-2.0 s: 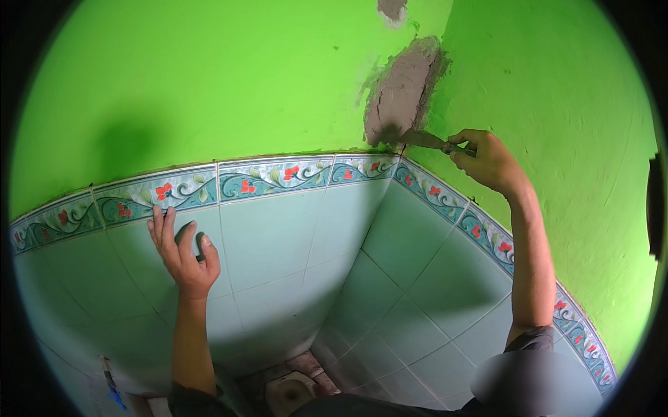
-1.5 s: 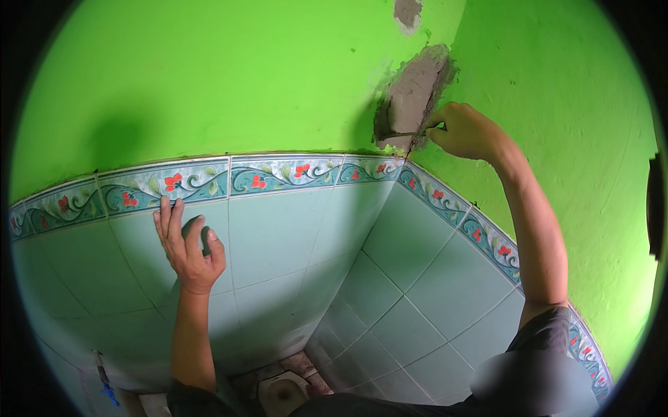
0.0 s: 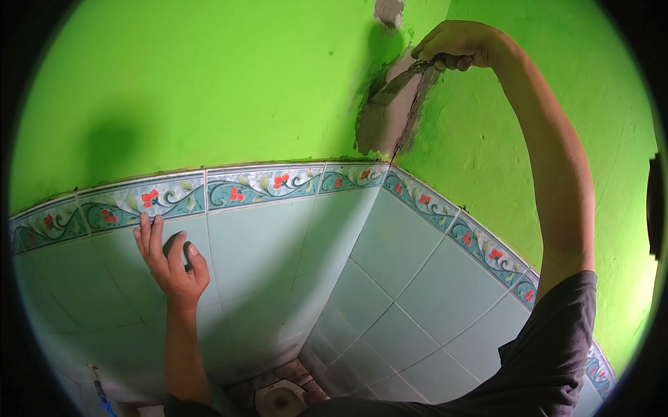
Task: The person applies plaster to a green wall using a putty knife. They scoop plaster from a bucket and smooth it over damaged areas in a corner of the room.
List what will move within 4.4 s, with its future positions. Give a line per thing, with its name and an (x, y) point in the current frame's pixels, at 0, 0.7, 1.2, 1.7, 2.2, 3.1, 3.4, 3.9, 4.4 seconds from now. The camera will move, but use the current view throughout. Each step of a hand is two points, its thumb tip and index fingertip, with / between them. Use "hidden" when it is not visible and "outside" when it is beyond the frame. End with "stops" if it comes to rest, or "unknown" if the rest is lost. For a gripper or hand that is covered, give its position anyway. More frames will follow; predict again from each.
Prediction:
metal putty knife with dark handle: (410, 73) (424, 46) (441, 42) (426, 107) (410, 123) (412, 77) (410, 61) (404, 49) (407, 37)
left hand: (184, 246)/(180, 233) (181, 252)/(177, 237) (178, 251)/(171, 241) (180, 253)/(173, 242) (179, 257)/(174, 245) stops
right hand: (424, 56)/(434, 59) (433, 30)/(429, 36) (464, 26)/(464, 35) (458, 96)/(457, 97) (429, 114)/(427, 109) (423, 60)/(426, 58) (418, 44)/(420, 41) (405, 29)/(408, 24) (413, 17)/(411, 12)

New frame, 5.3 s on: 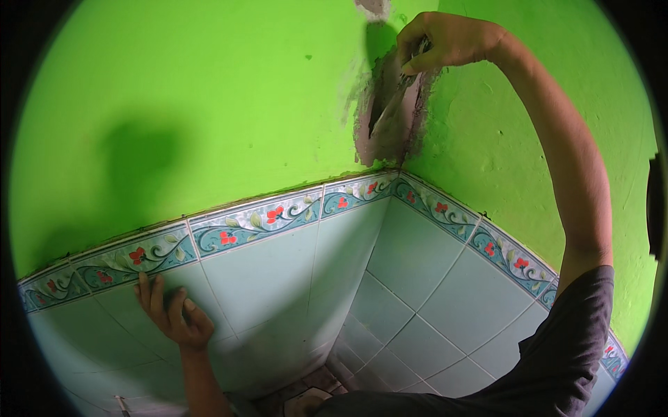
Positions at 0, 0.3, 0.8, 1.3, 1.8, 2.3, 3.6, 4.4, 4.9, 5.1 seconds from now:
metal putty knife with dark handle: (402, 89) (407, 65) (398, 26) (427, 56) (414, 94) (420, 71) (432, 46) (430, 29) (417, 15) (438, 11)
right hand: (408, 70)/(415, 62) (413, 43)/(414, 41) (394, 5)/outside (440, 24)/(451, 14) (434, 69)/(448, 65) (437, 46)/(448, 48) (461, 23)/(475, 25) (435, 4)/outside outside outside

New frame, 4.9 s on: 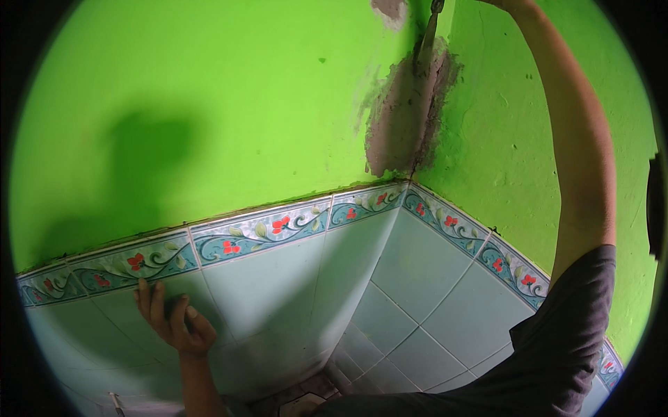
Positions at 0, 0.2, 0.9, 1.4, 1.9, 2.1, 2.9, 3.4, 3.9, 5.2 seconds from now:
metal putty knife with dark handle: (433, 21) (455, 18) (431, 34) (432, 17) (441, 45) (444, 34) (451, 30) (436, 31) (427, 45) (441, 107)
right hand: outside outside (429, 3)/outside outside (450, 7)/outside (456, 1)/outside outside outside (438, 4)/outside (443, 70)/(455, 59)

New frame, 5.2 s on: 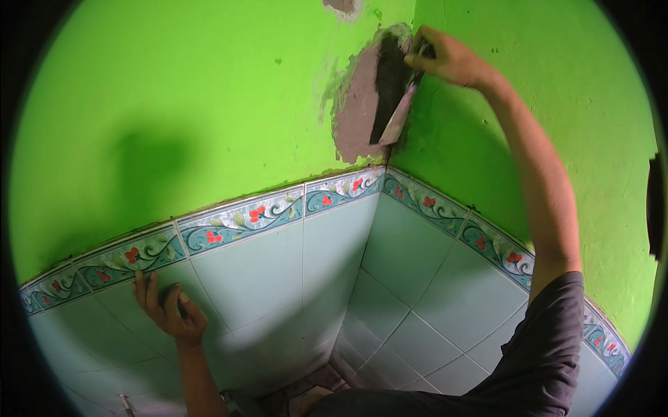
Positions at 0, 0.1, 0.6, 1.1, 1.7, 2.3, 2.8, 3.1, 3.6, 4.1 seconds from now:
metal putty knife with dark handle: (410, 92) (400, 93) (419, 71) (406, 44) (404, 50) (402, 45) (419, 41) (402, 30) (402, 36) (398, 46)
right hand: (408, 55)/(421, 43) (400, 64)/(414, 53) (421, 36)/(435, 29) (418, 7)/(434, 3) (408, 19)/(423, 13) (416, 11)/(429, 12) (429, 1)/outside outside outside (400, 13)/(409, 5)

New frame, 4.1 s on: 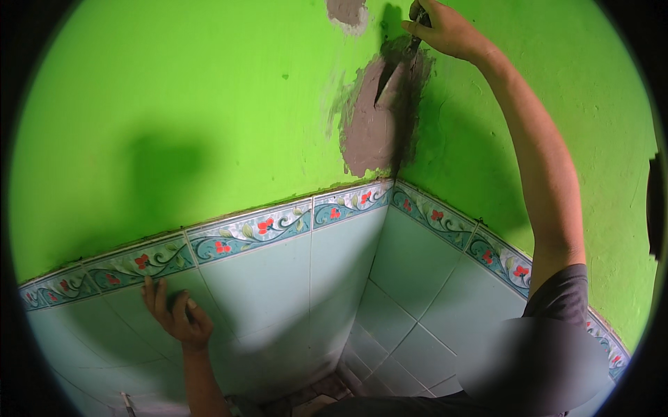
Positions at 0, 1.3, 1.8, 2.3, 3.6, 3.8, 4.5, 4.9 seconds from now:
metal putty knife with dark handle: (407, 57) (398, 56) (415, 206) (377, 306) (391, 128) (372, 137) (362, 145) (375, 212)
left hand: (185, 301)/(181, 293) (187, 300)/(184, 291) (187, 304)/(184, 297) (358, 331)/(369, 315) (315, 385)/(315, 381) (314, 386)/(314, 382) (308, 390)/(307, 386) (308, 389)/(306, 386)
right hand: (408, 23)/(417, 15) (368, 1)/outside (440, 208)/(463, 211) (406, 320)/(421, 328) (378, 164)/(402, 133) (362, 175)/(388, 143) (356, 189)/(372, 155) (366, 253)/(380, 225)

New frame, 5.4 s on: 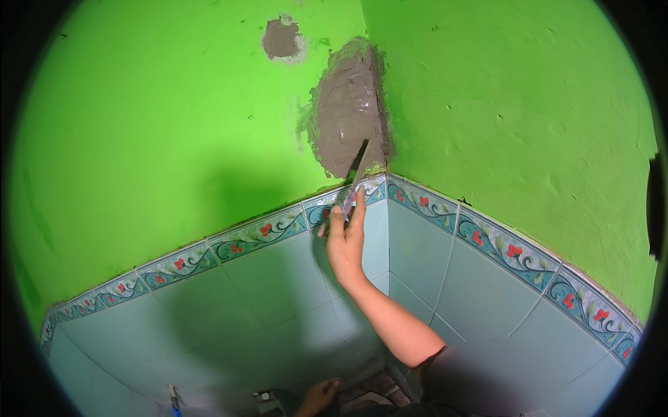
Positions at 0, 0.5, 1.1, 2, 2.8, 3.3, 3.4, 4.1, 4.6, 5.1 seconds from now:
metal putty knife with dark handle: (354, 186) (351, 169) (327, 137) (332, 161) (308, 148) (318, 140) (309, 135) (315, 145) (334, 167) (304, 154)
left hand: (337, 382)/(336, 379) (336, 387)/(331, 384) (332, 390)/(330, 387) (331, 392)/(329, 389) (332, 394)/(327, 393) (331, 398)/(324, 394) (331, 397)/(325, 394) (332, 393)/(328, 393) (332, 400)/(329, 397) (335, 400)/(333, 398)
right hand: (335, 208)/(360, 189) (326, 170)/(359, 166) (296, 147)/(337, 135) (300, 167)/(340, 156) (275, 159)/(318, 148) (286, 141)/(327, 135) (277, 137)/(317, 130) (284, 146)/(325, 139) (304, 171)/(341, 164) (274, 174)/(314, 152)

